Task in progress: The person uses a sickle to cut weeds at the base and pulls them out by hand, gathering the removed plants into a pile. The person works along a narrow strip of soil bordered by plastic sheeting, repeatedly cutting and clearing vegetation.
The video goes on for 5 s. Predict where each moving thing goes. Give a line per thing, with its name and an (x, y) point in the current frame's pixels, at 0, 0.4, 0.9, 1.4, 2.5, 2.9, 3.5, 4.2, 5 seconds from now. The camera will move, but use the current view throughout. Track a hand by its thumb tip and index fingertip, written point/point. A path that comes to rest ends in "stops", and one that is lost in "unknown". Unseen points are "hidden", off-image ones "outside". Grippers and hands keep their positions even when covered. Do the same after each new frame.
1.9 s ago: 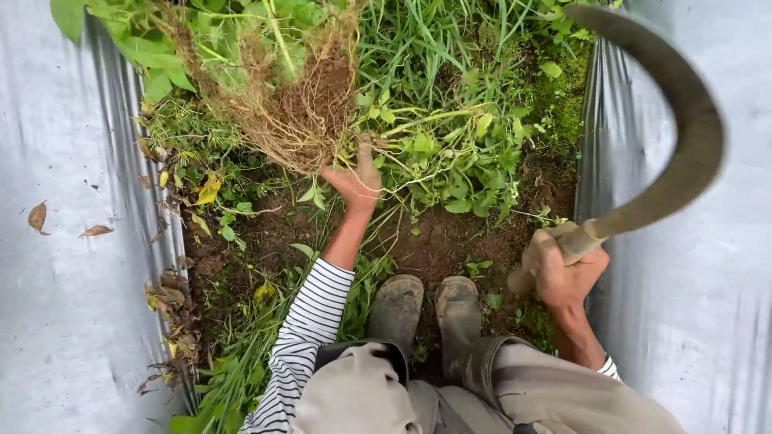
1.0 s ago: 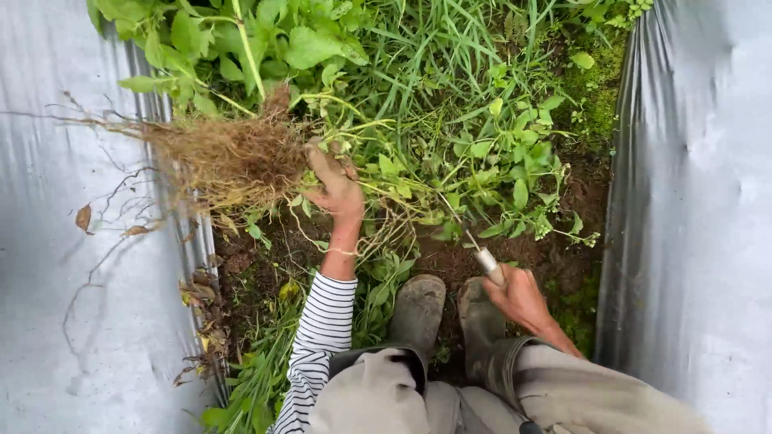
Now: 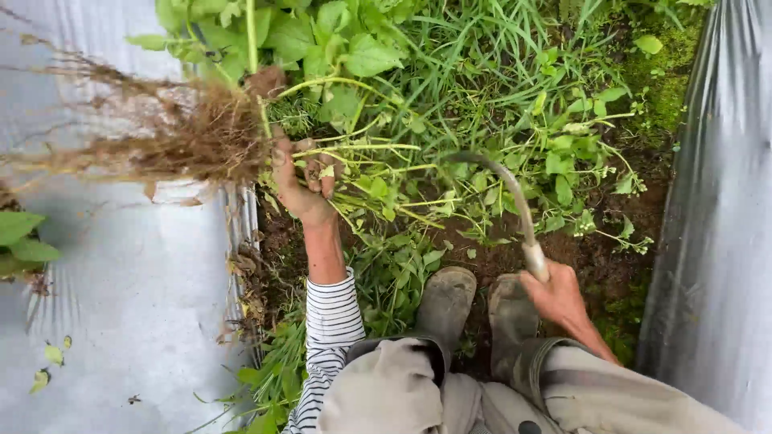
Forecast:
sickle with wooden handle: (527, 227) (477, 144) (470, 228) (480, 195) (473, 241) (540, 188) (537, 198) (687, 274) (573, 164)
leafy weed bunch with brown roots: (283, 147) (282, 190) (296, 185) (304, 209) (266, 217) (322, 194) (355, 201) (388, 178) (361, 207)
left hand: (268, 147)/(301, 137) (294, 205)/(299, 208) (289, 189)/(276, 192) (313, 229)/(329, 231) (199, 236)/(242, 239) (292, 196)/(310, 168) (369, 219)/(354, 190) (386, 189)/(386, 200) (361, 215)/(362, 224)
right hand: (522, 279)/(533, 290) (482, 195)/(496, 213) (495, 273)/(505, 261) (493, 252)/(494, 243) (496, 283)/(504, 282) (539, 247)/(544, 257) (527, 239)/(536, 258) (550, 240)/(557, 263) (521, 231)/(523, 243)

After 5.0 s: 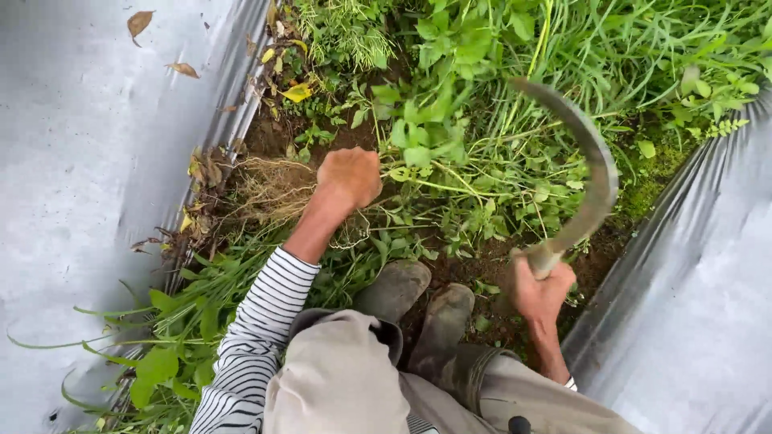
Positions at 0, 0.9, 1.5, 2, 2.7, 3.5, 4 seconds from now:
sickle with wooden handle: (585, 219) (455, 246) (483, 246) (533, 267) (452, 273) (435, 182) (379, 227)
leafy weed bunch with brown roots: (368, 171) (326, 158) (405, 175) (461, 233) (391, 226) (300, 269) (316, 250)
left hand: (365, 180)/(360, 189) (336, 158)/(330, 164) (435, 175)/(395, 148) (471, 255)/(471, 198) (401, 211)/(391, 212) (320, 276)/(284, 231) (312, 220)/(224, 184)
right hand: (513, 256)/(511, 268) (467, 288)/(478, 294) (473, 294)/(478, 307) (500, 298)/(499, 311) (458, 310)/(463, 319) (434, 232)/(438, 235) (399, 274)/(412, 277)

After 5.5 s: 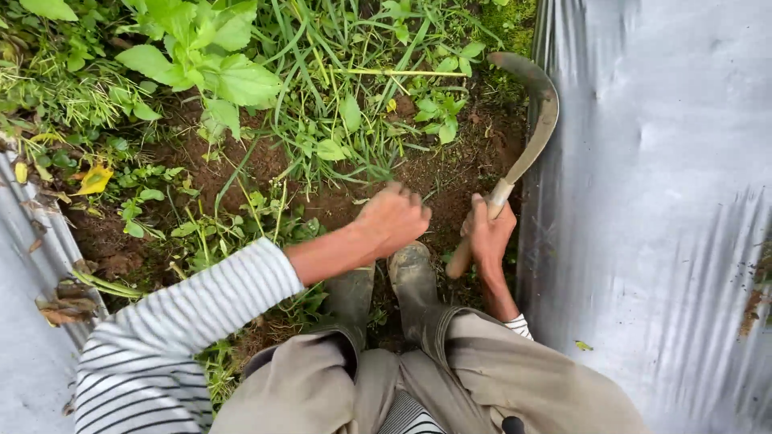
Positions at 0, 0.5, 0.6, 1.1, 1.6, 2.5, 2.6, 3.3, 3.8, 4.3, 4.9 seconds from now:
sickle with wooden handle: (521, 164) (535, 145) (503, 166) (539, 171) (480, 175) (585, 155) (468, 167) (467, 181) (526, 180) (516, 171) (487, 177)
thin yellow-green stalk: (404, 72) (404, 72) (384, 70) (371, 99) (369, 106) (367, 110) (372, 114) (376, 153) (339, 148) (339, 148) (331, 158)
left hand: (406, 221)/(407, 215) (441, 95)/(430, 69) (424, 109)/(412, 115) (415, 127)/(419, 116) (409, 126)/(415, 115) (402, 120)/(405, 111) (406, 122)/(407, 112) (384, 167)/(392, 159) (341, 201)/(344, 195) (420, 147)/(447, 111) (348, 190)/(351, 182)
right hand: (476, 196)/(476, 208) (487, 180)/(489, 193) (469, 210)/(473, 222) (472, 199)/(470, 220) (451, 223)/(452, 234) (486, 176)/(486, 197) (447, 219)/(451, 227) (446, 232)/(445, 238) (468, 221)/(467, 233) (466, 218)/(469, 229) (461, 217)/(462, 230)

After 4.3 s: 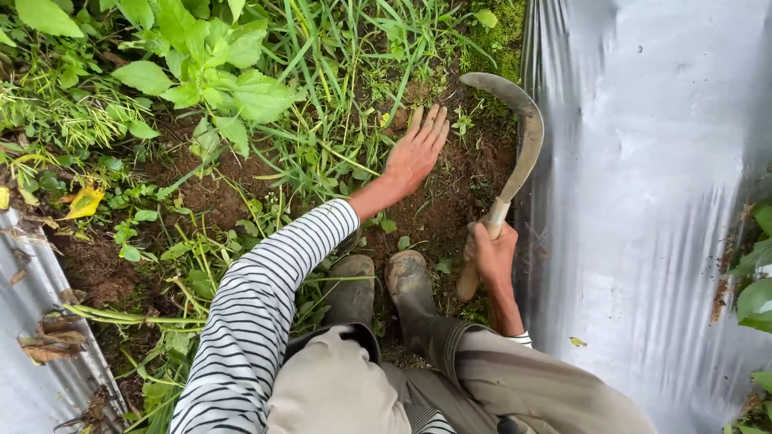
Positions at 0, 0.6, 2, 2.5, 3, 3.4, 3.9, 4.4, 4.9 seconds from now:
sickle with wooden handle: (516, 178) (490, 185) (515, 173) (465, 217) (510, 205) (523, 206) (539, 210) (467, 172) (432, 201)
thin yellow-green stalk: (347, 159) (336, 170) (344, 169) (344, 169) (344, 169) (344, 169) (344, 169) (347, 169) (318, 170)
left hand: (420, 157)/(446, 123) (351, 201)/(354, 193) (393, 248)/(396, 240) (406, 244)/(404, 234) (415, 180)/(411, 157) (439, 164)/(452, 152) (440, 126)/(469, 106) (355, 174)/(354, 141) (336, 166)/(345, 160)
right hand: (471, 224)/(474, 235) (467, 224)/(468, 236) (461, 217)/(461, 225) (452, 252)/(454, 254) (471, 240)/(473, 244) (476, 236)/(476, 246) (485, 238)/(485, 248) (448, 223)/(444, 226) (436, 245)/(438, 253)

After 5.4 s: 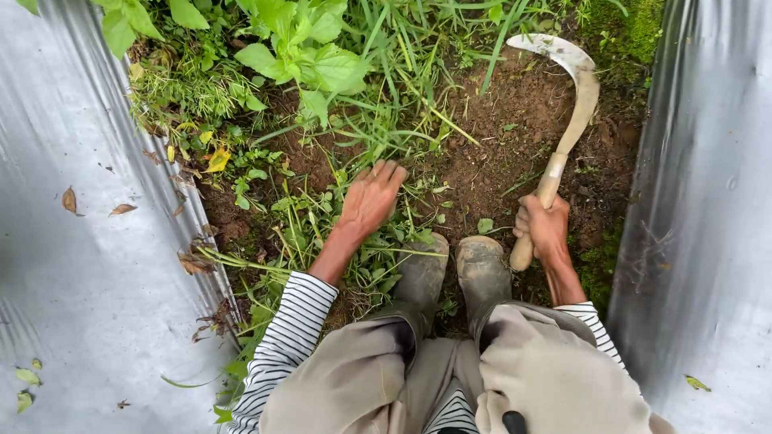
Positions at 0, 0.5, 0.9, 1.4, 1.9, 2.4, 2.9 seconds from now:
sickle with wooden handle: (569, 136) (496, 184) (507, 175) (548, 137) (562, 101) (537, 119) (508, 122)
left hand: (388, 191)/(400, 177) (398, 226)/(420, 204) (420, 193)/(457, 174) (408, 167)/(419, 151) (419, 176)/(435, 160) (408, 177)/(424, 159) (424, 176)/(432, 153)
right hand: (519, 211)/(522, 216) (510, 240)/(512, 242) (518, 232)/(516, 237) (529, 183)/(520, 205) (528, 162)/(515, 186) (519, 166)/(509, 192) (510, 161)/(503, 185)

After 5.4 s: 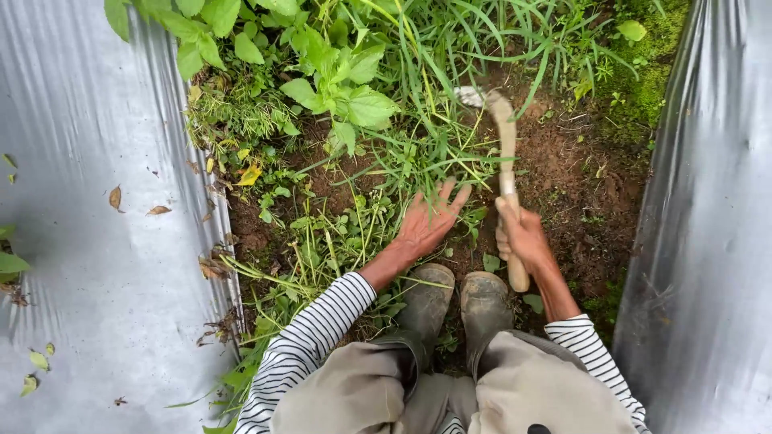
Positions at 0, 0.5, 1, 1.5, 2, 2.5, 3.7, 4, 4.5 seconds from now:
sickle with wooden handle: (508, 159) (568, 182) (552, 185) (553, 160) (488, 187) (510, 164) (518, 154) (548, 151) (456, 176)
clump of grass and small weeds: (428, 166) (437, 160) (418, 171) (378, 171) (364, 172) (349, 168) (347, 156) (353, 160) (347, 163)
left hand: (427, 191)/(458, 173) (453, 188)/(488, 119) (446, 204)/(486, 175) (396, 199)/(410, 184) (386, 214)/(397, 182) (367, 205)/(379, 175) (350, 195)/(365, 150) (354, 203)/(367, 159) (350, 211)/(358, 169)
right hand: (503, 202)/(501, 226) (539, 231)/(529, 249) (518, 237)/(514, 244) (534, 211)/(514, 231) (503, 221)/(498, 248) (514, 205)/(504, 229) (509, 203)/(501, 230) (525, 197)/(511, 223) (469, 214)/(474, 240)

